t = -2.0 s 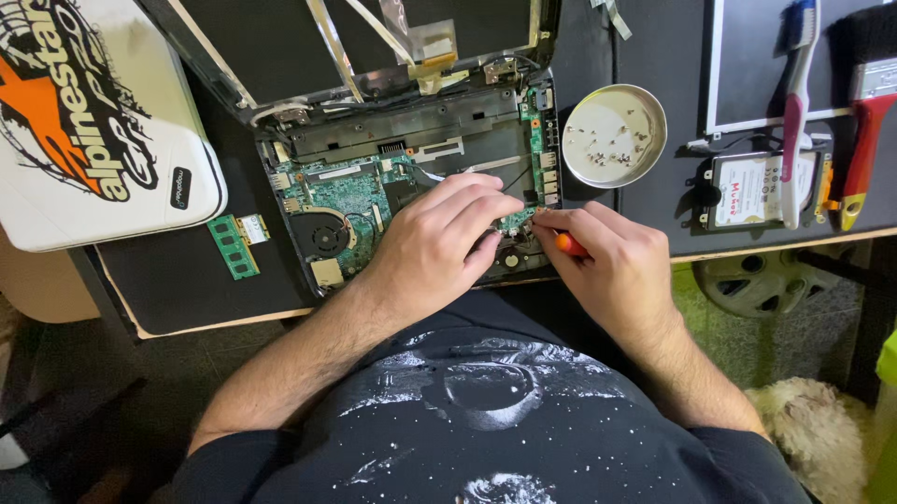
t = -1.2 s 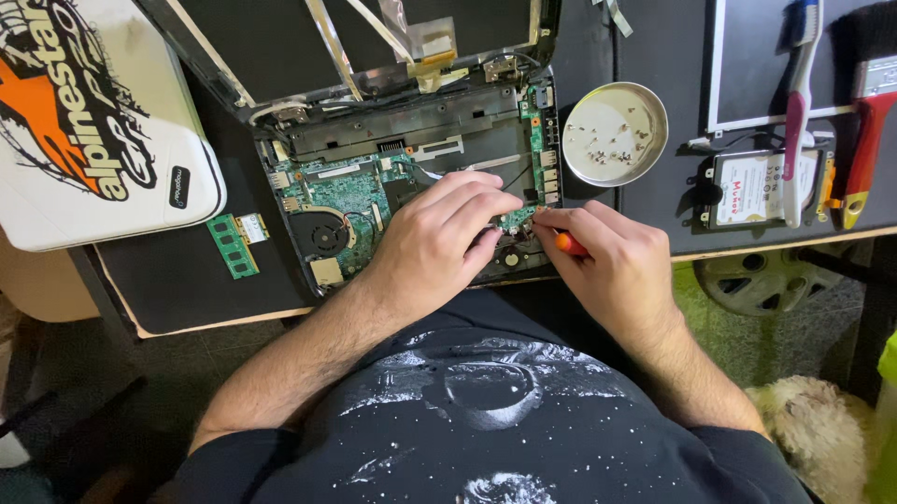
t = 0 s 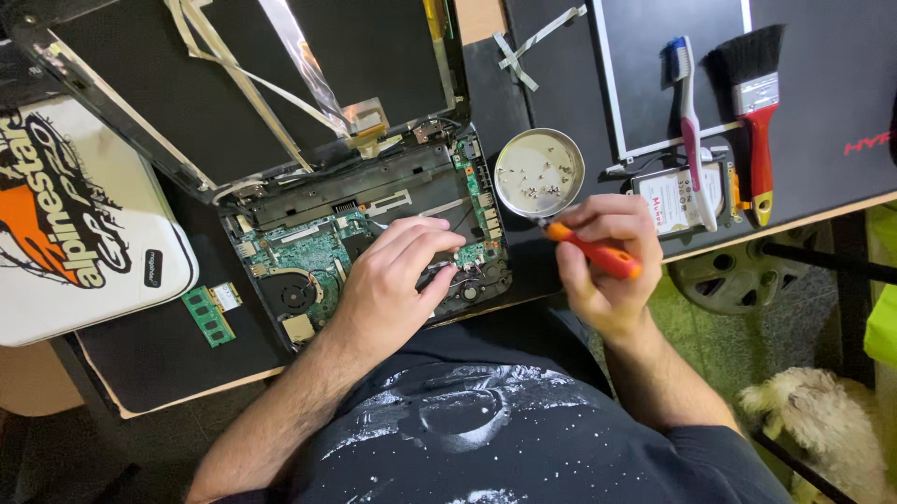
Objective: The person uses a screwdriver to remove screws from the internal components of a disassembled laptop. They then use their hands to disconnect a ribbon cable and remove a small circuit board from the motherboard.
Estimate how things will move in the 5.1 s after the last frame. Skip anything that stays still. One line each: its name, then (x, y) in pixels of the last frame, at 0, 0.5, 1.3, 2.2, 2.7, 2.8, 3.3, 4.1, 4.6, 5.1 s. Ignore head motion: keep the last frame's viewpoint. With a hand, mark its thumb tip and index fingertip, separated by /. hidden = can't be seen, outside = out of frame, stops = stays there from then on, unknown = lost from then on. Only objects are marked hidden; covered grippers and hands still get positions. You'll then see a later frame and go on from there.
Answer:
orange-red screwdriver: (589, 251) (563, 238) (588, 239) (527, 260) stops
right hand: (562, 239)/(585, 235) (540, 213)/(551, 220) (559, 217)/(580, 222) (509, 263)/(540, 251) (499, 267)/(530, 265) (501, 267)/(532, 266) (502, 265)/(532, 266) (501, 263)/(531, 263) (503, 262)/(533, 258) (504, 260)/(535, 254)

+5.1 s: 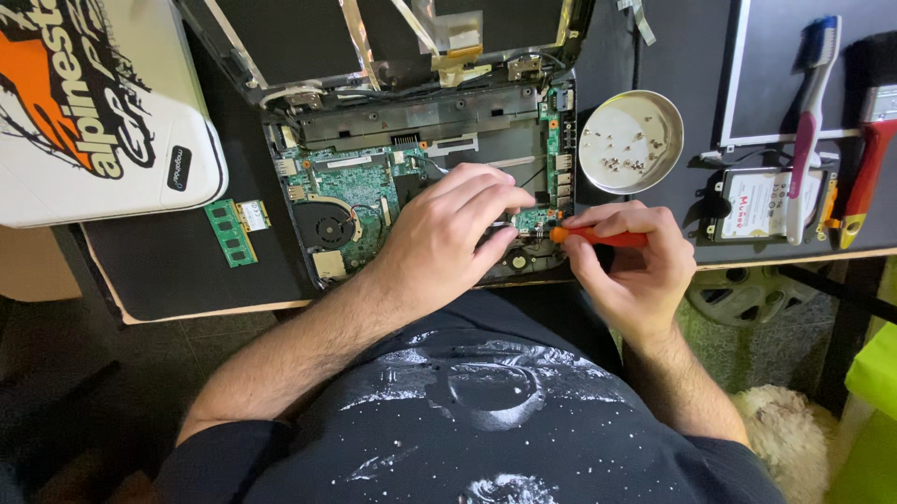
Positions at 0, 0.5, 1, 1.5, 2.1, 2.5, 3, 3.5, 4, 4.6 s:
orange-red screwdriver: (593, 235) (588, 244) (543, 255) (549, 271) (544, 264) (534, 252) (517, 259) (516, 251) (520, 247) (531, 249)
left hand: (510, 227)/(527, 201) (511, 221)/(521, 200) (513, 222)/(521, 202) (512, 221)/(521, 200) (509, 224)/(517, 206) (499, 226)/(517, 207) (500, 231)/(517, 208) (504, 229)/(519, 207) (488, 229)/(517, 208) (492, 228)/(521, 209)
right hand: (569, 233)/(605, 232) (563, 236)/(598, 244) (519, 251)/(547, 266) (525, 264)/(549, 281) (522, 265)/(551, 278) (512, 286)/(551, 263) (521, 256)/(547, 259) (549, 247)/(551, 273) (548, 248)/(553, 246) (527, 276)/(571, 262)

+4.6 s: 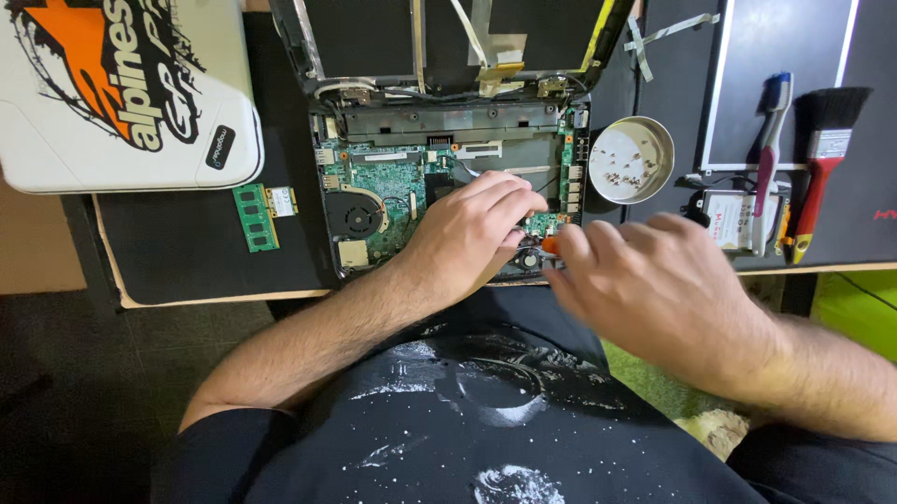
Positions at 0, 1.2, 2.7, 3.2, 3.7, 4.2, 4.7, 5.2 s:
orange-red screwdriver: (549, 245) (544, 245) (598, 229) (602, 230) stops
left hand: (510, 227)/(539, 210) (510, 235)/(536, 211) (521, 212)/(518, 222) (518, 213)/(517, 221) (520, 212)/(517, 222) stops
right hand: (545, 269)/(585, 257) (546, 244)/(575, 255) (567, 222)/(611, 224) (572, 222)/(616, 228) (569, 220)/(613, 229) (566, 227)/(608, 239) stops

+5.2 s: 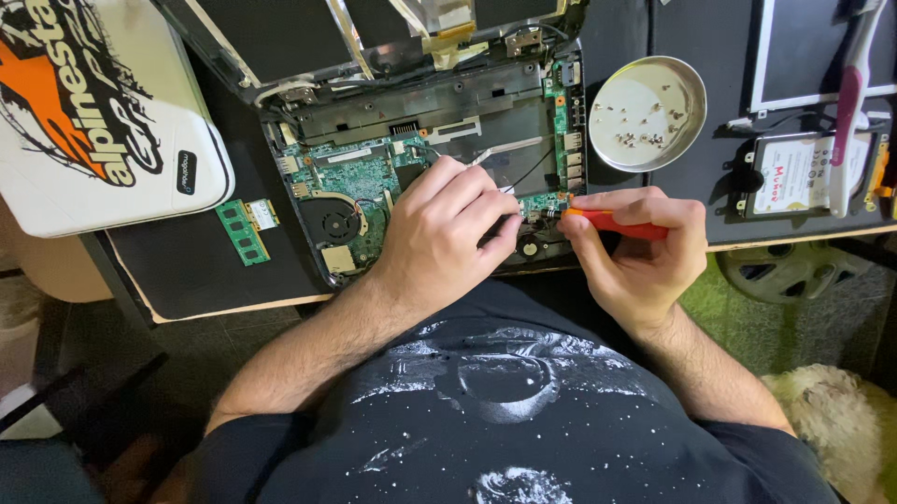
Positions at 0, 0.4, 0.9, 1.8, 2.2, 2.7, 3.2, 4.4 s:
orange-red screwdriver: (604, 220) (600, 219) (595, 222) (595, 223) (593, 225) (592, 229) stops
right hand: (568, 214)/(622, 224) (562, 215)/(617, 224) (553, 216)/(606, 227) (552, 216)/(606, 227) (550, 217)/(604, 229) (554, 218)/(603, 238) (558, 219)/(608, 240) (549, 219)/(599, 240)

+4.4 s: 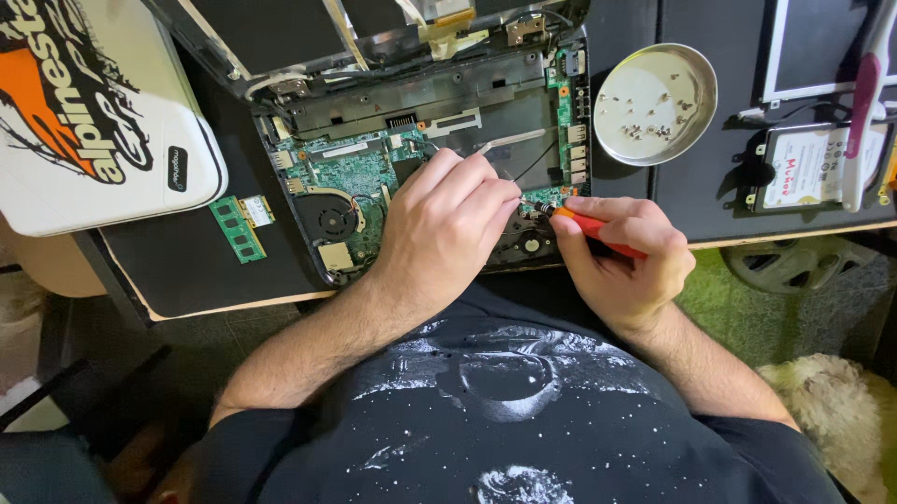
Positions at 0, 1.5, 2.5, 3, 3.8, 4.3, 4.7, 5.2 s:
orange-red screwdriver: (590, 227) (585, 232) (588, 239) (580, 237) (653, 246) (661, 211) (643, 211) (645, 204)
left hand: (515, 191)/(513, 194) (514, 192)/(511, 195) (514, 193)/(511, 195) (515, 192)/(512, 195) (520, 198)/(510, 196) (533, 212)/(521, 218) (531, 211)/(526, 217) (536, 209)/(529, 218)
right hand: (550, 214)/(602, 236) (547, 221)/(594, 259) (554, 225)/(602, 272) (553, 227)/(595, 271) (628, 223)/(695, 240) (639, 213)/(671, 153) (618, 215)/(633, 170) (630, 205)/(644, 165)

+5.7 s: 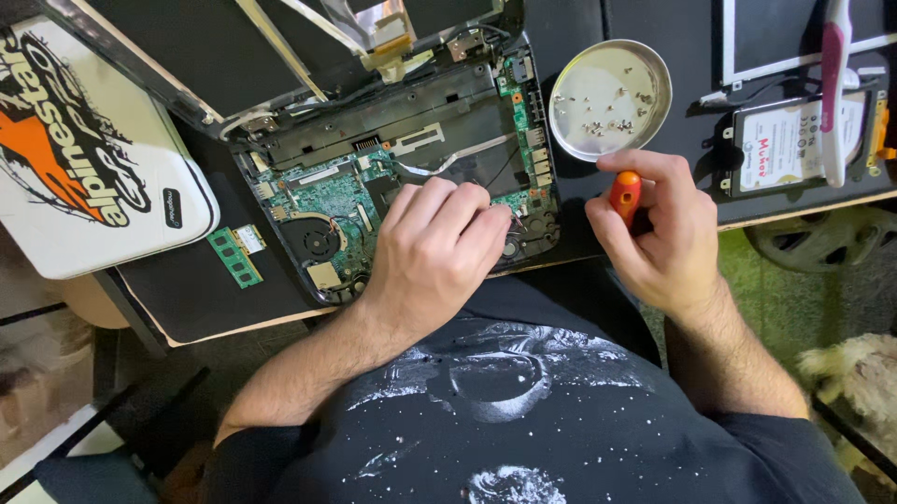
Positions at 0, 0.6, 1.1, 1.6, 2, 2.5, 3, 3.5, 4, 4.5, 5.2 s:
orange-red screwdriver: (624, 197) (623, 197) (622, 196) (622, 197) (623, 196) (620, 195) (637, 205) (595, 219) (599, 223) (586, 227) (587, 224)
left hand: (498, 210)/(497, 216) (509, 204)/(498, 216) (504, 189)/(487, 216) (506, 191)/(489, 211) (503, 185)/(479, 216) (512, 187)/(488, 218) (496, 201)/(493, 213) (501, 208)/(496, 214) (496, 203)/(487, 221) (490, 191)/(487, 215) (496, 190)/(487, 212)
right hand: (602, 200)/(614, 158) (598, 201)/(611, 157) (594, 201)/(610, 166) (596, 199)/(610, 167) (594, 200)/(609, 165) (594, 199)/(609, 165) (622, 201)/(645, 172) (569, 221)/(619, 201) (569, 218)/(625, 211) (554, 228)/(610, 217) (553, 222)/(609, 211)

